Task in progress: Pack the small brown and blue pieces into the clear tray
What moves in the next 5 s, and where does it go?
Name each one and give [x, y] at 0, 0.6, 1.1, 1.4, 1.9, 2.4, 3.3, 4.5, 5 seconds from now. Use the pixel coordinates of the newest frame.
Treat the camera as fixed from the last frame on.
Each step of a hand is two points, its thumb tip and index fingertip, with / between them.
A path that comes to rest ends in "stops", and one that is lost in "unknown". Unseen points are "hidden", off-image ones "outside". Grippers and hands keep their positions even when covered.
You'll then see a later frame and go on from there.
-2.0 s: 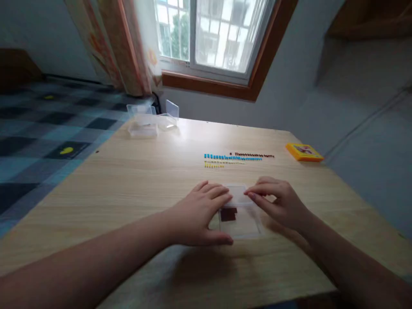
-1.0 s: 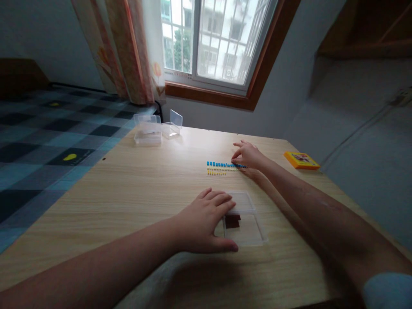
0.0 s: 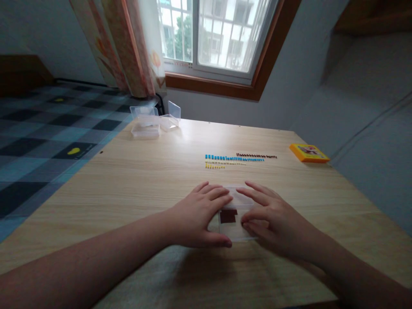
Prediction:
small brown piece: [243, 225] [239, 218] [237, 216] stops
pair of small brown pieces: [273, 157] [273, 157] [273, 157] [273, 157] [273, 157] [273, 157] [273, 157] [274, 153] [262, 201]
right hand: [249, 220]/[244, 229] [252, 221]/[238, 224] [245, 221]/[236, 223] [243, 219]/[235, 221] [253, 200]/[247, 206] [272, 163]/[267, 158] [274, 155]/[270, 153] [274, 153]/[272, 153] [263, 199]/[258, 202]

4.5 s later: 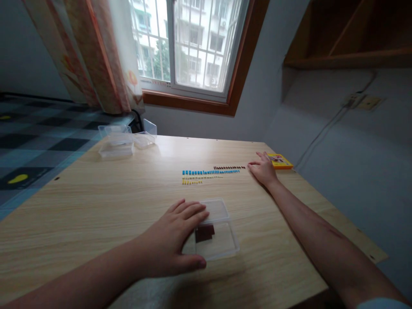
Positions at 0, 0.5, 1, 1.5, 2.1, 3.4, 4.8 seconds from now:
pair of small brown pieces: [248, 166] [229, 217] [220, 241] [219, 241] [213, 239] [215, 239] [222, 240]
right hand: [249, 165]/[248, 165] [235, 213]/[232, 217] [225, 239]/[223, 246] [226, 238]/[221, 246] [222, 241]/[217, 246] [223, 239]/[219, 246] [228, 235]/[226, 244]

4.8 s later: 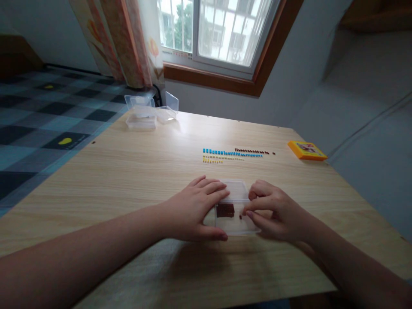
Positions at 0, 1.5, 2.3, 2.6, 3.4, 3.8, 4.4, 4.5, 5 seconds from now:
right hand: [247, 213]/[244, 221] [242, 216]/[244, 223] [243, 219]/[242, 227] [242, 224]/[232, 229] [238, 223]/[233, 229] [237, 225]/[228, 227] stops

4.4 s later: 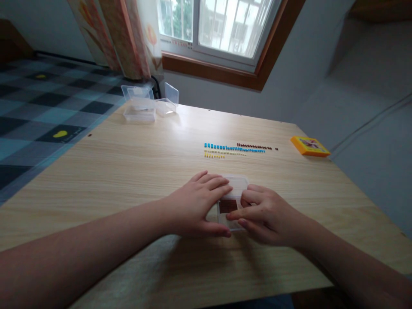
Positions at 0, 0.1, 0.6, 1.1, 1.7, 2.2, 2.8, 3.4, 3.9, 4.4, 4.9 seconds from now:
right hand: [240, 223]/[229, 223] [238, 222]/[228, 222] [240, 223]/[229, 222] [236, 224]/[222, 220] [235, 225]/[221, 221] [233, 224]/[220, 222] [241, 221]/[227, 219] [291, 152]/[275, 164] [254, 150]/[250, 149] [237, 142]/[236, 140] [238, 145]/[236, 144]

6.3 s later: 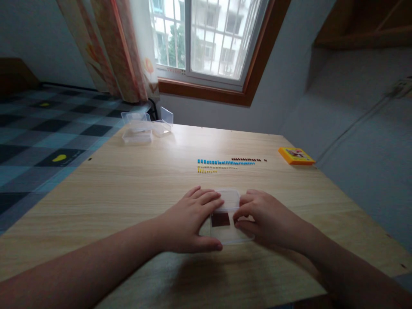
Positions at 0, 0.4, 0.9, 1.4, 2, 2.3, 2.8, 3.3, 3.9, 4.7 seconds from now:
small brown bar piece: [236, 224] [236, 221] [233, 216] [232, 215] stops
right hand: [239, 222]/[237, 230] [243, 221]/[246, 233] [239, 219]/[236, 227] [238, 219]/[236, 228] [240, 218]/[237, 226] [239, 217]/[237, 226] [239, 219]/[241, 229] [246, 190]/[241, 193] [249, 165]/[244, 162] [234, 156]/[232, 158]

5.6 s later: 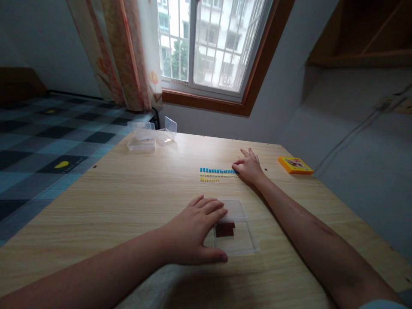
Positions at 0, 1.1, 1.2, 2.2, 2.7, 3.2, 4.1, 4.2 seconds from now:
small brown piece: [234, 167] [234, 166] [235, 162] [243, 230] [242, 230] [237, 231] stops
right hand: [233, 166]/[232, 166] [234, 165]/[232, 164] [236, 160]/[235, 160] [245, 230]/[244, 239] [249, 227]/[245, 236] [244, 233]/[246, 245] [246, 228]/[243, 238] [248, 213]/[244, 219]

